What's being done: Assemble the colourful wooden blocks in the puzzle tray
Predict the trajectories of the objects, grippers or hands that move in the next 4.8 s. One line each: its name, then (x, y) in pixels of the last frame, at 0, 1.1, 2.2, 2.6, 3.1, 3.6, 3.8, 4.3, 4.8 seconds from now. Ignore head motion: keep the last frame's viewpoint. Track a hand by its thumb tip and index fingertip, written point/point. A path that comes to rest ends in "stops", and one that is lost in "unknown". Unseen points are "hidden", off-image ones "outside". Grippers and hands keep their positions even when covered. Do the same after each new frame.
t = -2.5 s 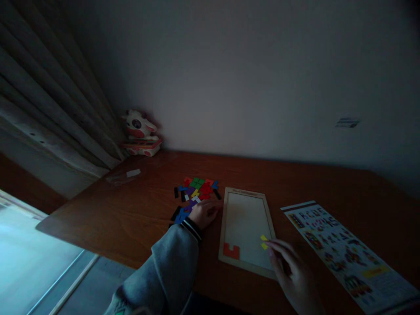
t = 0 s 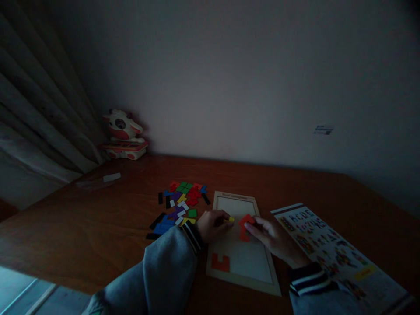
yellow wooden block: (231, 220) hidden (221, 218) (221, 218) hidden hidden hidden hidden hidden
orange U-shaped block: (245, 231) (250, 247) (246, 253) (257, 255) (250, 256) stops
orange U-shaped block: (248, 221) (239, 238) (250, 216) (249, 217) (241, 217) (230, 239) (229, 244) (231, 253) (231, 253)
left hand: (233, 224)/(230, 222) (227, 218)/(230, 212) (244, 275)/(248, 260) (250, 288)/(258, 264) (221, 229)/(225, 221) (222, 224)/(223, 219) (223, 228)/(223, 219) (223, 227)/(223, 217) (223, 228)/(226, 221)
right hand: (246, 224)/(241, 226) (239, 239)/(239, 242) (244, 216)/(242, 216) (247, 214)/(240, 215) (240, 219)/(239, 216) (229, 237)/(230, 239) (228, 240)/(230, 240) (228, 238)/(229, 234) (234, 230)/(229, 225)

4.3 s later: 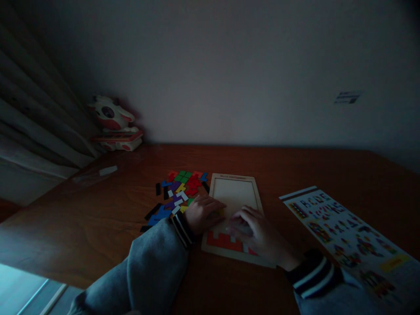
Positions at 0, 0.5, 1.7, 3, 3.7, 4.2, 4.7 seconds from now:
yellow wooden block: hidden hidden (236, 209) (236, 211) (238, 212) (243, 223) (249, 235)
orange U-shaped block: (197, 175) (197, 175) (197, 175) hidden (218, 201) (232, 214) (248, 196)
left hand: (225, 218)/(225, 207) (225, 219)/(228, 211) (199, 190)/(200, 180) (203, 193)/(204, 188) (220, 206)/(221, 197) (233, 223)/(237, 214) (221, 210)/(224, 203)
right hand: (230, 230)/(232, 225) (237, 220)/(232, 216) (240, 213)/(240, 212) (239, 214)/(241, 215) (242, 211)/(240, 211) (235, 219)/(233, 218) (251, 203)/(250, 201)

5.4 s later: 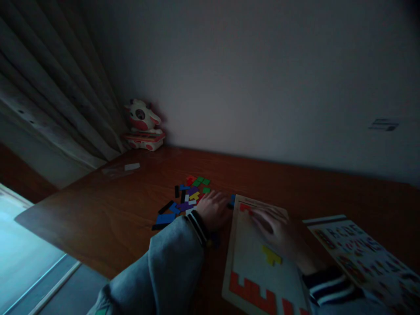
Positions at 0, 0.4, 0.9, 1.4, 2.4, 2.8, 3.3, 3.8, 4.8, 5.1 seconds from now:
yellow wooden block: (271, 255) (271, 255) (271, 255) (271, 255) (271, 255) (271, 255) (278, 250) (276, 237) (270, 245) (270, 245)
orange U-shaped block: (190, 179) (194, 183) (199, 188) (210, 191) (275, 217) stops
left hand: (230, 211)/(230, 203) (196, 184)/(195, 178) (205, 192)/(204, 184) (212, 195)/(210, 188) (246, 230)/(248, 225) (246, 229)/(249, 226) (220, 241)/(227, 198) (223, 220)/(223, 207) (217, 215)/(219, 202) (210, 209)/(219, 202)
right hand: (256, 219)/(249, 211) (253, 226)/(246, 210) (254, 225)/(248, 213) (254, 224)/(249, 215) (278, 213)/(278, 208) (277, 215)/(275, 214) (269, 258)/(269, 235) (266, 240)/(266, 229) (265, 230)/(264, 232) (238, 225)/(235, 218)

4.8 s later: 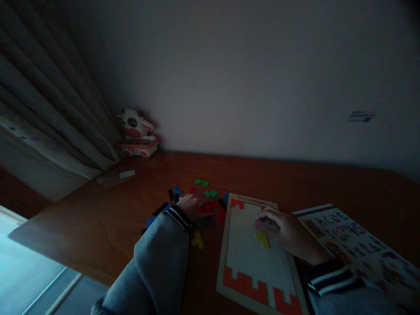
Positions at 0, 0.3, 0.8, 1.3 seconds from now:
left hand: (212, 214)/(213, 202) (205, 209)/(214, 202) (216, 208)/(220, 206) (219, 208)/(220, 208)
right hand: (256, 224)/(256, 226) (231, 222)/(228, 216) (216, 225)/(213, 227) (217, 227)/(207, 220)

